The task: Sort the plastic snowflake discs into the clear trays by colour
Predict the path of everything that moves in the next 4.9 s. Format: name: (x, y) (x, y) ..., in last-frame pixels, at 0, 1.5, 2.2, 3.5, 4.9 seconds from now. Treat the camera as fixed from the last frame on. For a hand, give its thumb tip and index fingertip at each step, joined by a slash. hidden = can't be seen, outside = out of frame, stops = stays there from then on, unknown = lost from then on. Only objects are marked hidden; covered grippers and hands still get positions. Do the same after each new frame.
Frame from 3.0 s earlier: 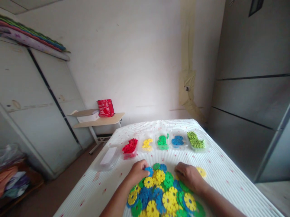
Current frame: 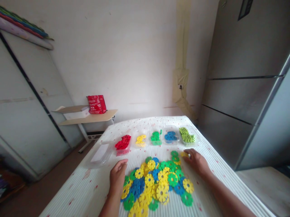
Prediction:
yellow snowflake disc: (184, 154) (181, 163) (177, 159) (174, 160) (187, 181)
right hand: (185, 157)/(183, 153) (182, 166)/(179, 162) (177, 161)/(176, 157) (175, 161)/(172, 157) (192, 188)/(183, 181)

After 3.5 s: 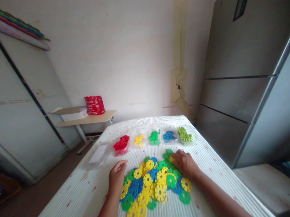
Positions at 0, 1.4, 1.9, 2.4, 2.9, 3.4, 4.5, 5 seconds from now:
yellow snowflake disc: (172, 159) (185, 179) (185, 180) (176, 164) (173, 168) (171, 167) hidden hidden
yellow snowflake disc: (186, 184) (185, 182) (185, 182) (176, 166) (174, 169) (172, 168) hidden hidden
left hand: (127, 164)/(128, 162) (127, 164)/(127, 162) (126, 164)/(127, 162) (126, 164)/(127, 162) (126, 163)/(127, 161) (126, 163)/(127, 162) (126, 164)/(129, 162) (142, 168)/(141, 163)
right hand: (173, 161)/(171, 157) (190, 187)/(182, 180) (189, 187)/(182, 181) (178, 169)/(175, 163) (177, 172)/(170, 166) (175, 171)/(170, 166) (144, 145)/(144, 142) (174, 157)/(174, 159)

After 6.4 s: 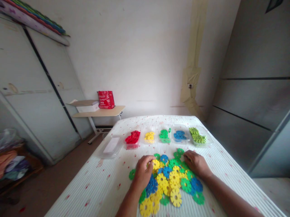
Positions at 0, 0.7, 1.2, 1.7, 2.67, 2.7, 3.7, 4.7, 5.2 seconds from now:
yellow snowflake disc: (155, 164) (157, 167) (156, 167) (149, 135) hidden hidden hidden hidden hidden
green snowflake disc: hidden hidden hidden hidden hidden hidden (150, 164) (148, 165) (145, 169)
left hand: (151, 163)/(155, 160) (153, 171)/(159, 163) (153, 169)/(156, 168) (149, 134)/(146, 131) (144, 168)/(147, 163) (145, 168)/(148, 162) (148, 160)/(149, 160) (145, 172)/(150, 160) (142, 176)/(148, 164)
right hand: (185, 157)/(185, 160) (185, 157)/(185, 160) (185, 157)/(185, 160) (186, 157)/(185, 160) (181, 153)/(178, 148) (181, 153)/(178, 148) (177, 154)/(176, 150) (189, 152)/(187, 154) (188, 153)/(187, 155)

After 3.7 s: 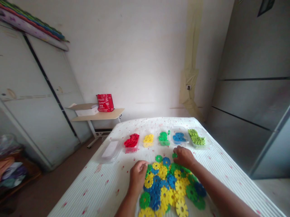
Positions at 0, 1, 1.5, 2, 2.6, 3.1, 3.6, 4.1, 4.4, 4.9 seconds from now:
green snowflake disc: (149, 168) (147, 169) (144, 173) (146, 168) (146, 168) (154, 143) hidden hidden hidden hidden
blue snowflake disc: (166, 162) (166, 162) (166, 162) (166, 162) (166, 162) (166, 162) (166, 162) (167, 163) (171, 161) (174, 155)
left hand: (147, 163)/(148, 164) (144, 176)/(149, 163) (141, 181)/(147, 167) (143, 174)/(147, 162) (145, 175)/(148, 162) (155, 146)/(155, 140) (153, 153)/(155, 149) (142, 164)/(146, 162) stops
right hand: (176, 156)/(175, 153) (188, 154)/(187, 156) (188, 155)/(187, 157) (187, 155)/(186, 157) (187, 155)/(186, 157) (187, 155)/(187, 158) (187, 155)/(186, 158) (166, 168)/(161, 161) (174, 168)/(168, 162) (177, 156)/(172, 152)

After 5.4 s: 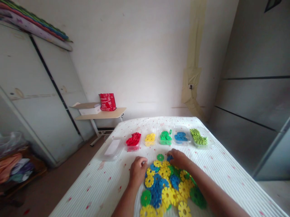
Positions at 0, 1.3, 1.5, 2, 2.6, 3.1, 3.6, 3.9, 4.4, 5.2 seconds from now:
green snowflake disc: hidden (188, 166) (189, 166) (196, 177) (196, 175) (179, 152) hidden hidden hidden hidden
yellow snowflake disc: (158, 163) (158, 163) (158, 163) (158, 163) (158, 163) (158, 163) (158, 163) (157, 162) (142, 156) (143, 169)
left hand: (144, 163)/(147, 161) (144, 163)/(147, 162) (144, 163)/(147, 161) (144, 163)/(147, 161) (144, 163)/(147, 162) (144, 163)/(147, 161) (147, 164)/(149, 162) (156, 164)/(154, 162) (141, 156)/(142, 156) (142, 174)/(147, 167)
right hand: (173, 161)/(167, 156) (191, 169)/(184, 163) (191, 168)/(189, 166) (205, 182)/(196, 177) (203, 180)/(197, 174) (181, 153)/(181, 152) (180, 149)/(179, 151) (191, 158)/(190, 160) stops

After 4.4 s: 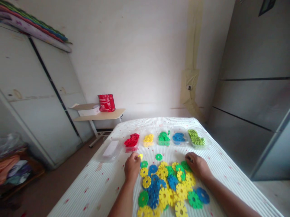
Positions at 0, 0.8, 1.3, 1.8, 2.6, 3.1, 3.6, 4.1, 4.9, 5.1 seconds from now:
yellow snowflake disc: (140, 157) (141, 170) (141, 170) (142, 173) (147, 132) hidden hidden hidden hidden hidden
yellow snowflake disc: (144, 172) (144, 172) (144, 173) (143, 174) (147, 133) hidden hidden hidden hidden hidden
blue snowflake disc: hidden hidden hidden (146, 173) (150, 149) (151, 138) (151, 138) (159, 136) (172, 133) (175, 132)
left hand: (139, 157)/(140, 157) (140, 175)/(145, 168) (139, 176)/(146, 168) (140, 177)/(141, 173) (146, 132)/(144, 130) (139, 161)/(142, 161) (139, 153)/(142, 153) (153, 136)/(151, 134) (160, 135)/(160, 133) (175, 133)/(174, 131)

